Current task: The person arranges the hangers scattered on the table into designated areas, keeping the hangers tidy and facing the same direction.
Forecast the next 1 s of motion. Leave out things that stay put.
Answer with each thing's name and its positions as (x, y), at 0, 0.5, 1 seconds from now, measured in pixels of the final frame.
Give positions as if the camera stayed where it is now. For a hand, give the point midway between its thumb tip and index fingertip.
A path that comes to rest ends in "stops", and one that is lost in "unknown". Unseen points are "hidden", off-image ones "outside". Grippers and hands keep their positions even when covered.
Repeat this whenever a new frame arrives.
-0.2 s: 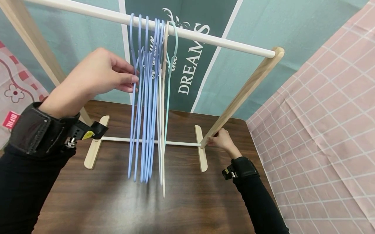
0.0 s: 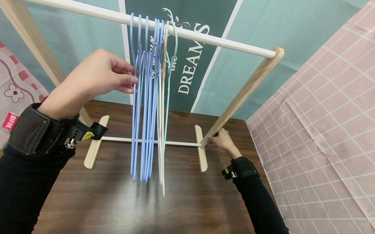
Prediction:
left hand: (138, 76) (134, 75) (125, 82)

